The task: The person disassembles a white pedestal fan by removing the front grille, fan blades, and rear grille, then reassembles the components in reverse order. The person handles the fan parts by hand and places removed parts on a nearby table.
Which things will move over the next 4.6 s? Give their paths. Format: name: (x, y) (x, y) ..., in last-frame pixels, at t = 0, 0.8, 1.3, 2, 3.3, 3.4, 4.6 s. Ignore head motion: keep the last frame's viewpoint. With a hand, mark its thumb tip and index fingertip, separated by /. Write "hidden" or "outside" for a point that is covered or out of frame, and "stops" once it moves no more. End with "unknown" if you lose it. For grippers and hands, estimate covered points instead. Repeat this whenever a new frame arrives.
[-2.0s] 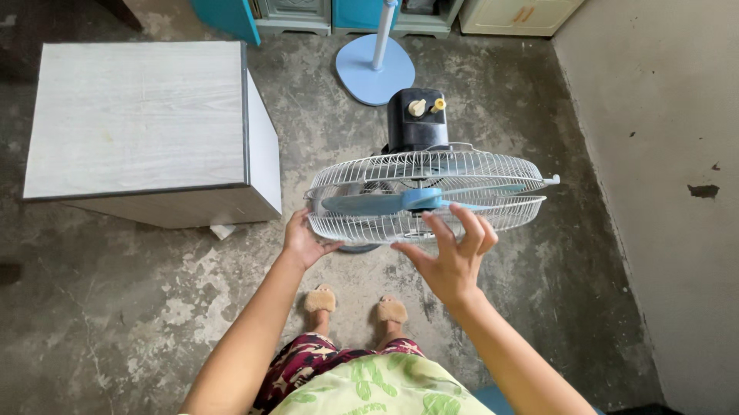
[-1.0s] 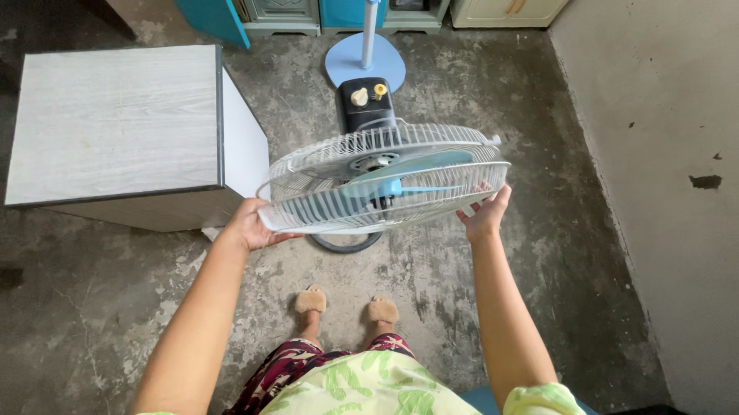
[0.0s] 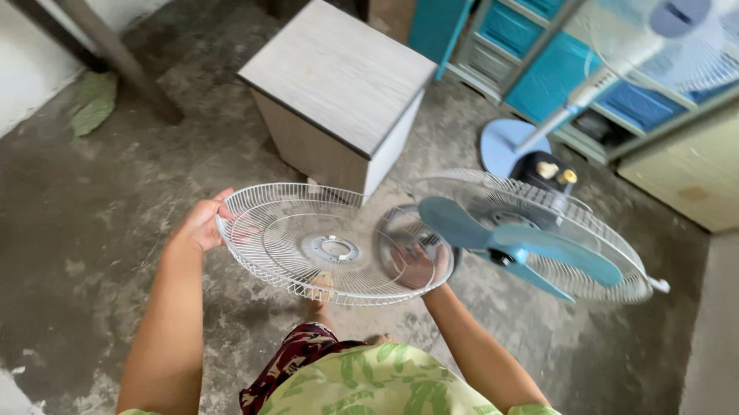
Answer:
white wire front fan grille: (334, 246) (306, 106) (348, 85) stops
blue three-blade fan propeller: (508, 243) (508, 243) (508, 243) (508, 243) (530, 256) (531, 255) (529, 248)
black blade cap nut: (500, 257) (500, 257) (500, 257) (500, 257) (521, 267) stops
left hand: (228, 216)/(232, 192) (235, 116)/(205, 93) (292, 94)/(284, 88) (314, 116)/(319, 116) (503, 265)/(520, 241) (504, 263)/(521, 240) (506, 249)/(502, 239)
right hand: (443, 246)/(412, 241) (357, 125)/(364, 130) (361, 122)/(380, 123) (365, 137)/(366, 137) (507, 262)/(518, 277) (506, 262)/(518, 277) (506, 261)/(504, 273)

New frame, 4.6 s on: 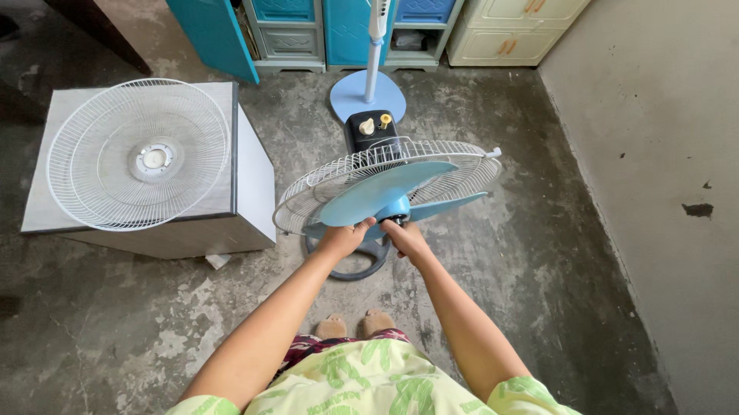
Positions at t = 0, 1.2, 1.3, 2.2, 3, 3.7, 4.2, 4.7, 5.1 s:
left hand: (374, 219)/(368, 210) (372, 214)/(366, 203) (369, 213)/(363, 205) (370, 226)/(356, 215) (376, 230)/(371, 231) (385, 226)/(372, 229) (380, 228)/(367, 230) (380, 228)/(365, 227) (380, 229)/(362, 224)
right hand: (384, 226)/(391, 235) (379, 229)/(387, 232) (384, 221)/(394, 230) (402, 226)/(402, 226) (407, 230)/(392, 234) (403, 228)/(374, 237) (399, 226)/(385, 233) (393, 230)/(397, 235) (397, 228)/(397, 233)

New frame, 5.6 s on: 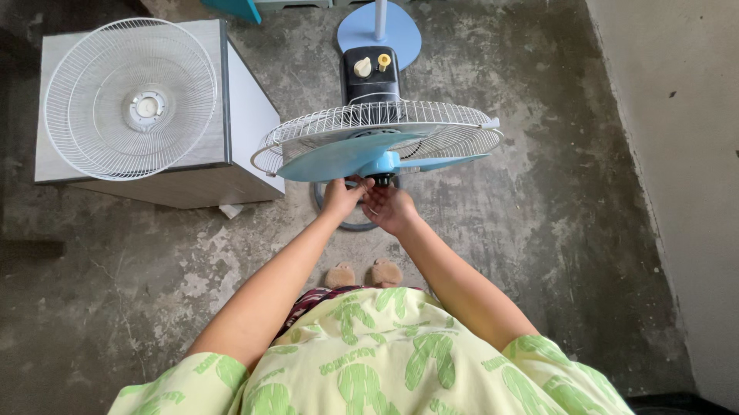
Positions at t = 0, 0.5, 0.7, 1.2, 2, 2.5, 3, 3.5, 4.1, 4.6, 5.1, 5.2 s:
black blade cap nut: (382, 180) (383, 179) (383, 180) (385, 177) (387, 177) (385, 178) (381, 181) (387, 181) (389, 182) (382, 193) (281, 217) (245, 217)
left hand: (372, 180)/(357, 174) (374, 180)/(360, 173) (375, 181)/(360, 172) (376, 175)/(372, 174) (375, 178)/(373, 176) (378, 182)/(374, 181) (380, 190)/(374, 179) (380, 185)/(375, 180) (378, 188)/(374, 182) (361, 190)/(350, 173) (268, 213)/(264, 200) (228, 212)/(224, 201)
right hand: (386, 184)/(373, 186) (392, 179)/(376, 184) (396, 178)/(394, 183) (388, 181)/(394, 179) (397, 178)/(382, 181) (396, 180)/(380, 188) (395, 180)/(377, 181) (398, 180)/(376, 180) (399, 183)/(379, 188) (393, 191)/(378, 194) (283, 207)/(277, 219) (247, 208)/(242, 218)

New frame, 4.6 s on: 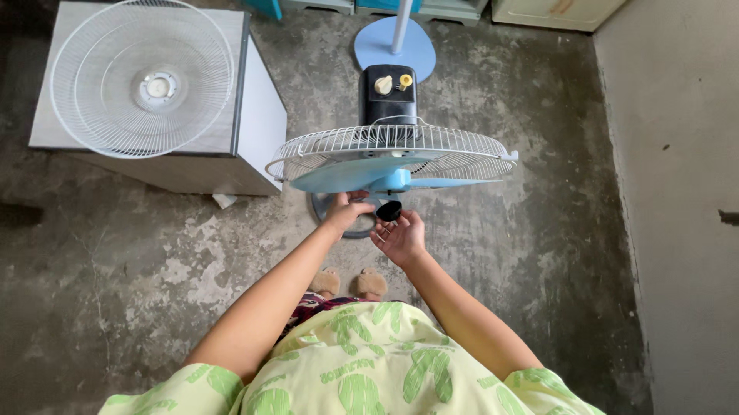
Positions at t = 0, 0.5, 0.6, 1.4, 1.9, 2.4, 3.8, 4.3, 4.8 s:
blue three-blade fan propeller: (391, 179) (388, 178) (388, 178) (388, 178) (388, 178) (388, 178) (394, 181) (386, 202) (308, 226)
black blade cap nut: (389, 211) (285, 222) (248, 218) (178, 138) (176, 132) stops
left hand: (371, 206)/(361, 188) (278, 218)/(274, 204) (237, 212)/(234, 200) (104, 170)/(105, 166) (148, 157)/(150, 149) (275, 196)/(279, 185) (388, 197)/(378, 171) (381, 216)/(367, 195) (297, 246)/(288, 225)
right hand: (402, 211)/(387, 213) (293, 213)/(285, 225) (256, 209)/(249, 219) (164, 138)/(165, 124) (159, 150)/(154, 130) (317, 240)/(314, 230) (391, 196)/(392, 181) (385, 214)/(386, 207) (320, 252)/(331, 225)

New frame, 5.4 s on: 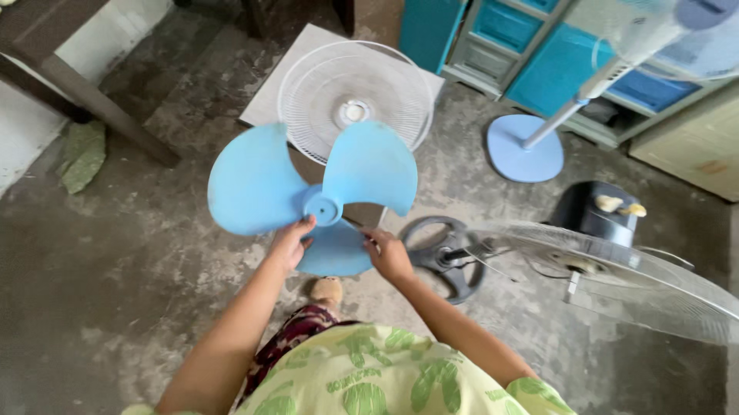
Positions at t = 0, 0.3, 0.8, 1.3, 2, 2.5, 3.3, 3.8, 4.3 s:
blue three-blade fan propeller: (322, 209) (331, 152) (359, 101) (362, 103) (367, 112) stops
white grille lock nut: (581, 266) (581, 266) (581, 266) (581, 266) (581, 266) (581, 266) (573, 266) (572, 262) (568, 258)
left hand: (313, 217)/(312, 210) (321, 158)/(319, 156) (338, 116)/(338, 112) (335, 117)/(338, 112) (404, 204)/(411, 198) (499, 282)/(504, 276) (475, 225)/(493, 203) (472, 221)/(498, 205) (472, 218)/(496, 201)
right hand: (365, 241)/(362, 229) (352, 190)/(351, 184) (363, 133)/(363, 131) (365, 133)/(369, 133) (419, 212)/(423, 208) (530, 310)/(531, 308) (576, 264)/(549, 260) (578, 259)/(553, 258) (571, 256)/(561, 265)

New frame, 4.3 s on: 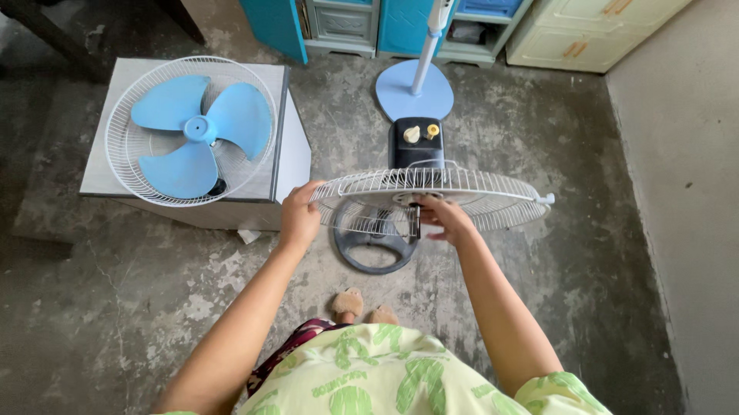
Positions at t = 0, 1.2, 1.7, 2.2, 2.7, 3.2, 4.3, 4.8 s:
left hand: (310, 205)/(322, 180) (313, 200)/(331, 180) (306, 199)/(323, 179) (344, 223)/(317, 224) (420, 200)/(404, 205) (425, 204)/(408, 219) (408, 196)/(411, 205) (401, 201)/(412, 218)
right hand: (418, 198)/(418, 208) (427, 199)/(401, 202) (415, 197)/(401, 204) (416, 203)/(414, 218) (424, 201)/(427, 218) (430, 205)/(436, 222) (423, 200)/(419, 208) (410, 200)/(423, 219)

